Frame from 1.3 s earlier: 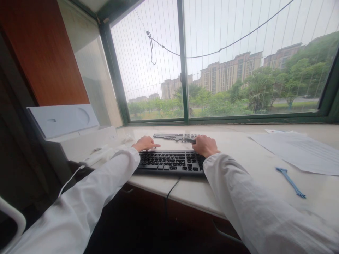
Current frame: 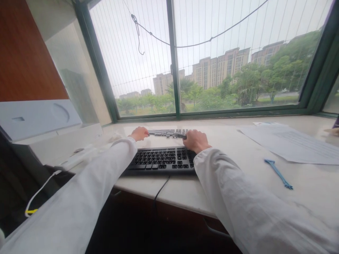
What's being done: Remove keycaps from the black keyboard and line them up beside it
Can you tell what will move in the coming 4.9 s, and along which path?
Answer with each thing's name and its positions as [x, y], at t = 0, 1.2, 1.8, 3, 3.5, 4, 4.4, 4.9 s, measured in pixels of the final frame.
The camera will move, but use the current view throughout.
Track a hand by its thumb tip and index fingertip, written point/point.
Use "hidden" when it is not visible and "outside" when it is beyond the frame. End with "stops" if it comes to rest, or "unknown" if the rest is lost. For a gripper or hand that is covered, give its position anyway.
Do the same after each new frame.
dark-handled keycap prying tool: [181, 136] [180, 136] [182, 136] [155, 128] [142, 136] [132, 140] [123, 143] [123, 144]
left hand: [148, 136]/[149, 136] [154, 135]/[154, 131] [157, 128]/[158, 126] [126, 163]/[130, 163] stops
right hand: [186, 139]/[187, 140] [186, 139]/[187, 140] [185, 137]/[187, 138] [146, 127]/[151, 135] [135, 137]/[137, 144] unknown

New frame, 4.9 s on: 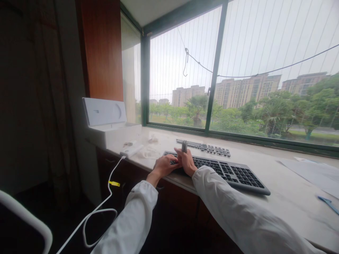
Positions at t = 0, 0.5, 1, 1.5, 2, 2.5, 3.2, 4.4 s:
dark-handled keycap prying tool: [184, 147] [189, 142] [176, 152] [176, 153] [178, 149] [177, 149] [177, 150] [176, 152]
left hand: [181, 164]/[179, 164] [177, 158]/[175, 158] [173, 154]/[172, 154] [171, 152]/[171, 155] [169, 152]/[170, 151] [170, 154]/[170, 152] stops
right hand: [175, 148]/[181, 157] [180, 142]/[186, 151] [177, 155]/[172, 153] [176, 155]/[173, 151] [174, 152]/[175, 151] [173, 154]/[176, 153] stops

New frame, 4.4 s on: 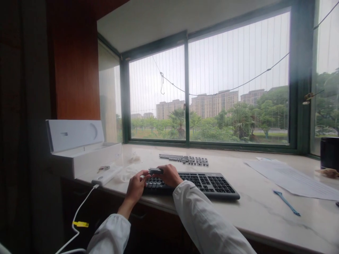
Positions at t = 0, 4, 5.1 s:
dark-handled keycap prying tool: [156, 171] [210, 163] [181, 154]
left hand: [150, 175]/[150, 173] [163, 158]/[161, 161] [152, 181]/[160, 182]
right hand: [154, 175]/[156, 174] [215, 165]/[214, 167] [174, 151]/[176, 160]

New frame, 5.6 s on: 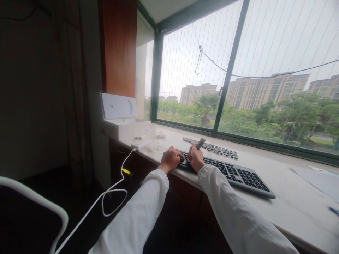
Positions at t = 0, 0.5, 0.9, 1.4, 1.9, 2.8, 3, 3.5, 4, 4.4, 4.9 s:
dark-handled keycap prying tool: [199, 145] [193, 145] [188, 144] [190, 146] [189, 147] [193, 145] [183, 146] [184, 154] [186, 152] stops
left hand: [178, 156]/[185, 159] [180, 157]/[184, 159] [184, 161]/[184, 161] [185, 162]/[184, 160] [184, 162]/[184, 161] [180, 151]/[181, 152] [178, 149]/[179, 149] stops

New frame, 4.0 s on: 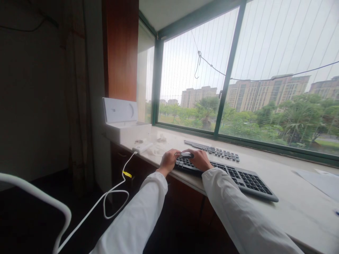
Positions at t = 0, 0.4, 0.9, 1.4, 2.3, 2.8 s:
dark-handled keycap prying tool: [186, 155] [187, 154] [188, 153] [196, 150] [258, 163] [252, 161]
right hand: [188, 156]/[184, 151] [187, 155]/[184, 151] [189, 155]/[185, 151] [198, 151]/[194, 148] [258, 165]/[258, 166] [252, 163]/[252, 163]

